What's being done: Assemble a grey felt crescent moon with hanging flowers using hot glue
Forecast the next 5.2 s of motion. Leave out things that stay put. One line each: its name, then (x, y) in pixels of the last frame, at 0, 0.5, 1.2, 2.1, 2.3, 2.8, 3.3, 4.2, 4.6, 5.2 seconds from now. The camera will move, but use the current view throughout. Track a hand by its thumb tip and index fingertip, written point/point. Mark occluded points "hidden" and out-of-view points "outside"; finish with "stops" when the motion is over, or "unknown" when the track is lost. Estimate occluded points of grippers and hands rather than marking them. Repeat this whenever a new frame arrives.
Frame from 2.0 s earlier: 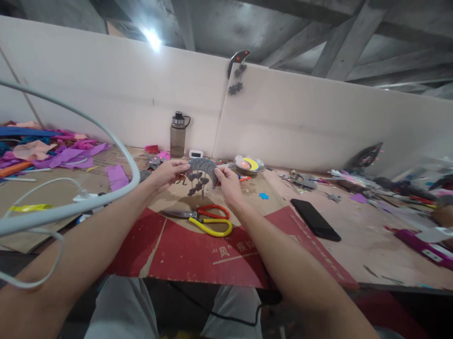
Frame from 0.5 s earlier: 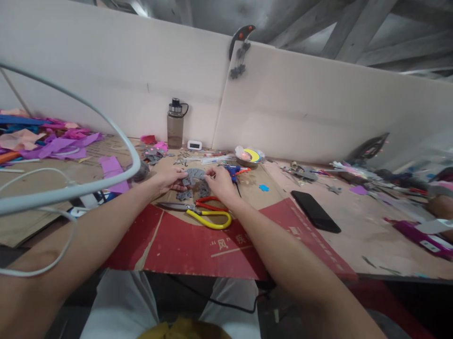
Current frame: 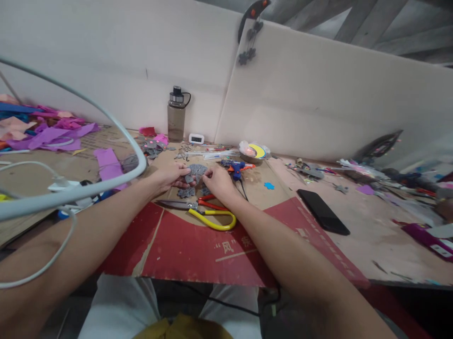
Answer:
grey felt crescent with hanging flowers: (197, 173) (198, 172) (196, 163) (196, 148) (197, 147) (217, 137) (208, 148) (203, 141) (203, 141) (195, 140)
left hand: (193, 171)/(192, 173) (194, 172)/(191, 173) (190, 161)/(187, 164) (183, 144)/(183, 147) (183, 143)/(184, 146) (180, 143)/(180, 149) (209, 159)/(205, 153) (190, 147)/(193, 149) (191, 146)/(191, 147) (184, 143)/(183, 144)
right hand: (206, 177)/(204, 180) (208, 174)/(206, 177) (212, 168)/(213, 168) (210, 163)/(208, 164) (213, 160)/(211, 165) (229, 152)/(226, 155) (204, 165)/(200, 165) (228, 151)/(223, 152) (216, 159)/(216, 155) (203, 174)/(205, 164)

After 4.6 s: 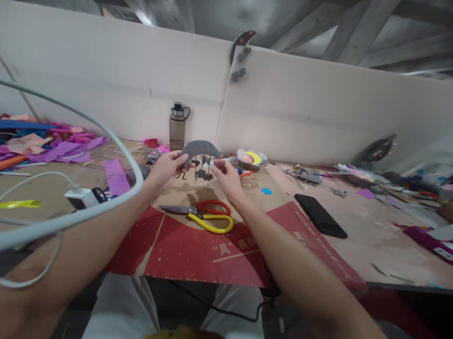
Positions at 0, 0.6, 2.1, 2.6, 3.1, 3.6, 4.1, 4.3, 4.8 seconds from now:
grey felt crescent with hanging flowers: (201, 151) (194, 150) (200, 152) (193, 177) (193, 176) (193, 177) (196, 170) (196, 175) (190, 184)
left hand: (191, 156)/(190, 157) (184, 153)/(183, 154) (187, 156)/(187, 157) (186, 175)/(182, 177) (186, 173)/(182, 175) (186, 176)/(182, 174) (185, 169)/(182, 166) (184, 174)/(181, 173) (181, 171)/(178, 174)
right hand: (213, 167)/(214, 163) (202, 181)/(204, 171) (215, 162)/(211, 165) (211, 177)/(210, 176) (209, 180)/(207, 181) (205, 186)/(204, 187) (194, 187)/(192, 184) (193, 188)/(192, 191) (226, 165)/(226, 170)

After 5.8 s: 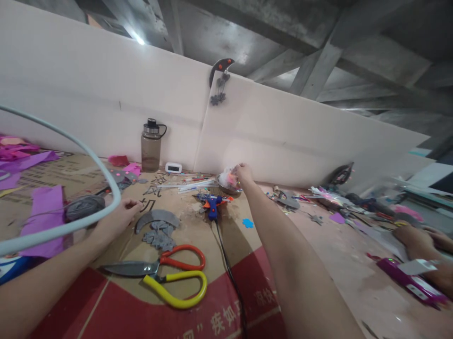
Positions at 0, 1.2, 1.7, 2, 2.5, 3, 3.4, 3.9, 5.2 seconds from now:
scissors with red and yellow handles: (160, 273) (160, 273) (160, 273) (160, 273) (160, 273) (160, 273) (160, 273) (175, 280) (147, 309)
yellow crescent cutout: hidden hidden (250, 174) (249, 176) (248, 180) (246, 184) stops
small bag of orange clay: hidden hidden hidden hidden hidden (241, 163) (207, 187) (191, 216) (168, 255)
small bag of pink clay: hidden hidden hidden hidden hidden (237, 172) (213, 204) (199, 236) (195, 247)
left hand: (147, 204)/(142, 210) (148, 204)/(142, 211) (149, 204)/(143, 211) (152, 204)/(143, 210) (149, 204)/(143, 211) (150, 204)/(143, 211) (149, 203)/(147, 207) (188, 293)/(190, 271) (176, 239)/(168, 246)

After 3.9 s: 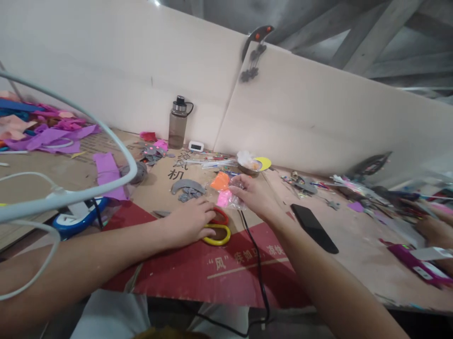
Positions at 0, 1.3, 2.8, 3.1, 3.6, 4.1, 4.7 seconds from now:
scissors with red and yellow handles: (205, 227) (190, 237) stops
small bag of orange clay: (220, 182) (201, 209) (198, 216) stops
small bag of pink clay: (226, 198) (221, 207) (206, 178) (212, 179) (217, 187) (213, 190) (215, 191)
left hand: (218, 234)/(217, 222) (207, 198)/(200, 203) (218, 186)/(211, 189) (220, 183)/(212, 191) (221, 185)/(214, 191) (216, 187)/(210, 195) (213, 192)/(209, 199)
right hand: (231, 186)/(231, 186) (226, 199)/(226, 194) (210, 194)/(207, 187) (215, 188)/(212, 186) (221, 188)/(216, 190) (218, 189)/(221, 188) (220, 189)/(221, 196)

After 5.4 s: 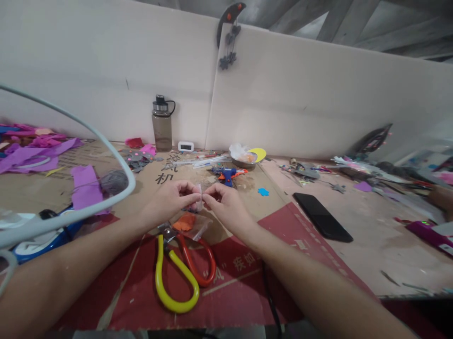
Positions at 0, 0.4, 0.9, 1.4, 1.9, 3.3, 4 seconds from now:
small bag of pink clay: (199, 197) (199, 195) (197, 193) (197, 192) (193, 189) (198, 188) (197, 191)
left hand: (203, 195)/(197, 201) (204, 196)/(199, 200) (201, 191)/(198, 197) (203, 192)/(198, 192) (204, 198)/(196, 208) (197, 186)/(193, 197) (198, 186)/(197, 191)
right hand: (202, 196)/(204, 201) (201, 197)/(204, 202) (206, 188)/(211, 196) (200, 198)/(203, 203) (203, 202)/(204, 206) (210, 193)/(198, 192) (211, 190)/(206, 197)

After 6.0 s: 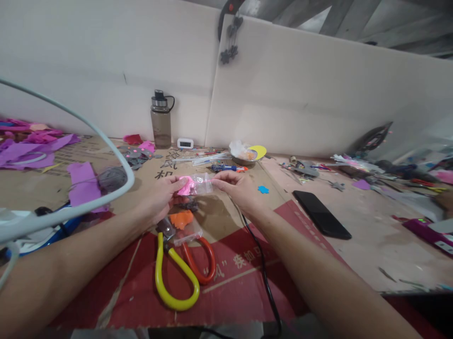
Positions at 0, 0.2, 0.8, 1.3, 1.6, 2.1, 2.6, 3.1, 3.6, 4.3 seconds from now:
small bag of pink clay: (192, 186) (194, 186) (204, 211) stops
left hand: (192, 180)/(191, 184) (194, 181)/(192, 186) (176, 152)/(201, 161) (135, 146)/(175, 147) (134, 144)/(171, 143) (136, 145)/(171, 142) (133, 142)/(169, 142) (135, 143)/(171, 143) (149, 162)/(172, 163) (145, 158)/(155, 169)
right hand: (213, 181)/(213, 183) (220, 174)/(219, 175) (191, 180)/(187, 181) (147, 209)/(150, 175) (146, 220)/(148, 181) (142, 223)/(145, 180) (147, 218)/(148, 178) (152, 211)/(154, 175) (172, 188)/(173, 162) (224, 199)/(220, 196)

